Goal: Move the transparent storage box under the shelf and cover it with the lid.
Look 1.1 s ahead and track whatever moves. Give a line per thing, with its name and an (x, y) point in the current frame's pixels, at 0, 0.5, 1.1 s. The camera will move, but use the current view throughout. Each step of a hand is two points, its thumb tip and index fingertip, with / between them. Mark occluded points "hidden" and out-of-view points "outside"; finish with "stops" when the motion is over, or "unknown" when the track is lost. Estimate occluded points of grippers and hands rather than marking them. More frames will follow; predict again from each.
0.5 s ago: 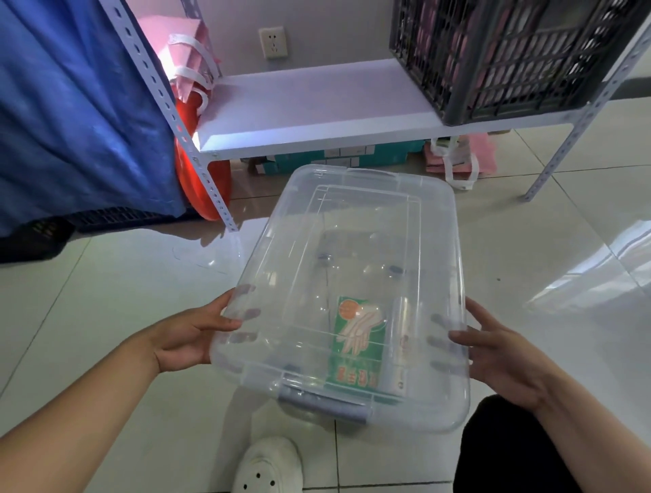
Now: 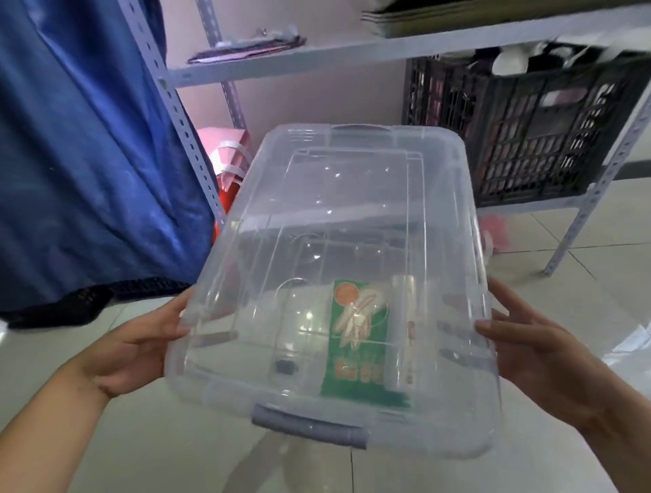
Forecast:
transparent lidded storage box: (344, 285) (337, 190) (341, 151)
left hand: (196, 328)/(215, 285) (233, 229)/(250, 227) (249, 165)/(253, 165)
right hand: (478, 337)/(461, 277) (455, 170)/(425, 181) (420, 158)/(429, 142)

